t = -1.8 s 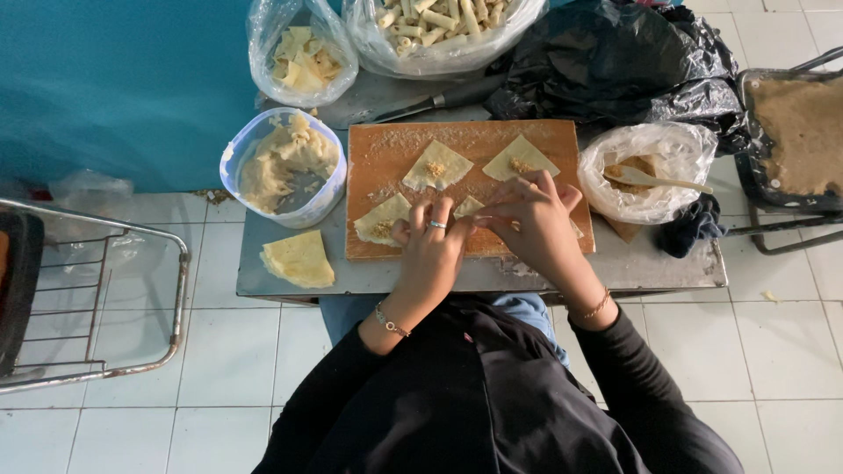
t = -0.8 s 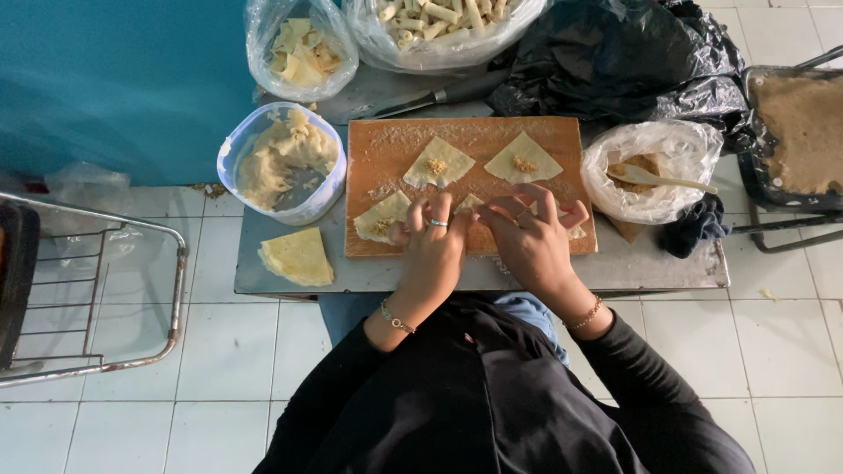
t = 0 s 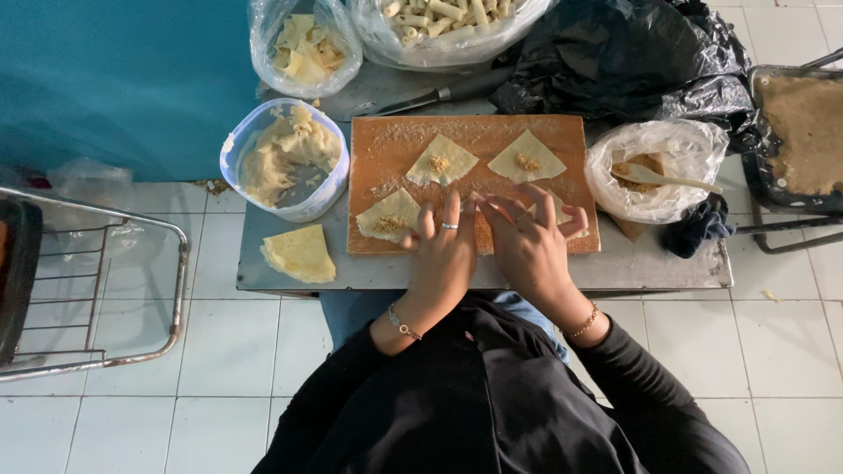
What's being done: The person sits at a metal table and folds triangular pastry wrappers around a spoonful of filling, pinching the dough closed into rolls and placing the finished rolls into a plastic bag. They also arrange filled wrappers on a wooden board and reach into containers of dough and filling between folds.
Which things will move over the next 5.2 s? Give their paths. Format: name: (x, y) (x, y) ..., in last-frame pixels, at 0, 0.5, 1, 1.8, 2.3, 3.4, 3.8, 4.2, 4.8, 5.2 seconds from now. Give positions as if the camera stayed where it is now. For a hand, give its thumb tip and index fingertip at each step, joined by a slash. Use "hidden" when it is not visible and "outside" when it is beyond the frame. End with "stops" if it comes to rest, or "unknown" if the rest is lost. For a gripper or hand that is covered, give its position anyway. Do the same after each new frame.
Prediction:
filled pastry wrapper: (472, 201) hidden hidden hidden hidden (466, 190) (473, 190) (468, 230) (320, 218) (237, 216)
left hand: (466, 234)/(468, 198) (461, 218)/(459, 182) (466, 230)/(462, 187) (469, 229)/(466, 187) (468, 226)/(466, 186) (451, 228)/(456, 186) (445, 229)/(450, 196) (463, 243)/(455, 208) (333, 221)/(312, 214) (244, 221)/(225, 219)
right hand: (497, 223)/(480, 203) (490, 216)/(478, 187) (486, 217)/(475, 185) (486, 219)/(477, 182) (484, 218)/(476, 181) (481, 200)/(469, 185) (488, 196)/(479, 183) (479, 227)/(459, 218) (401, 183)/(373, 171) (324, 177)/(314, 156)

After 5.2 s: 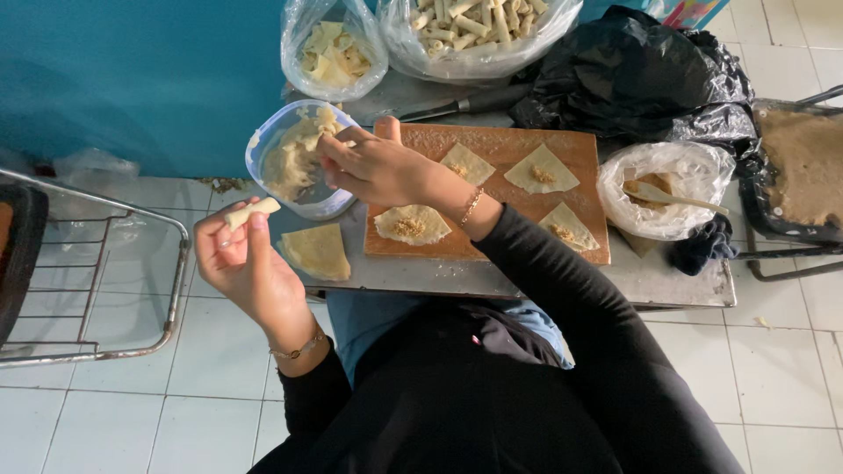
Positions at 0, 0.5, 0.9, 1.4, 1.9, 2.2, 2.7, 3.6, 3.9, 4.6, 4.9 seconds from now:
filled pastry wrapper: (252, 212) (278, 201) (289, 197) (286, 198) (288, 198) (287, 197) (303, 198) (317, 208) (328, 209) (358, 216) (372, 218)
left hand: (258, 218)/(240, 214) (283, 205)/(266, 200) (291, 200)/(280, 198) (287, 200)/(277, 199) (289, 199)/(279, 199) (288, 199)/(278, 197) (311, 201)/(299, 199) (337, 211)/(322, 215) (346, 216)/(331, 214) (372, 225)/(363, 214) (381, 226)/(374, 213)
right hand: (337, 180)/(329, 158) (318, 179)/(315, 158) (310, 182)/(315, 165) (308, 182)/(310, 166) (311, 175)/(311, 168) (317, 168)/(318, 168) (364, 201)/(352, 164) (369, 229)/(369, 203) (385, 223)/(394, 203) (418, 243)/(441, 214) (434, 237)/(447, 219)

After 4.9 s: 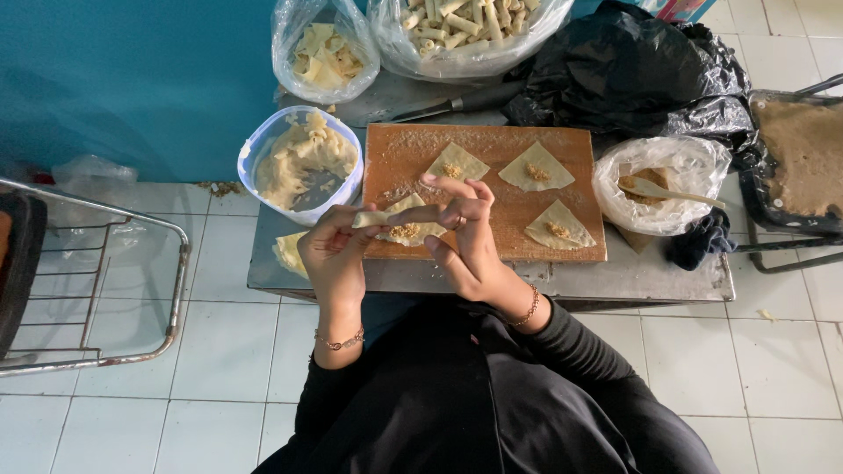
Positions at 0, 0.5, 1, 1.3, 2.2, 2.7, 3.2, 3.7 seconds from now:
filled pastry wrapper: (407, 225) (407, 225) (407, 225) (407, 225) (407, 225) (405, 223) (450, 234) (463, 233)
left hand: (378, 227)/(371, 214) (381, 229)/(373, 219) (383, 232)/(373, 222) (386, 233)/(372, 229) (378, 221)/(368, 220) (384, 220)/(379, 221) (425, 234)/(422, 234) (458, 243)/(455, 231)
right hand: (431, 236)/(443, 218) (421, 243)/(433, 234) (414, 240)/(434, 220) (406, 236)/(413, 216) (442, 235)/(452, 221) (429, 233)/(433, 221) (473, 233)/(479, 214) (483, 238)/(502, 204)

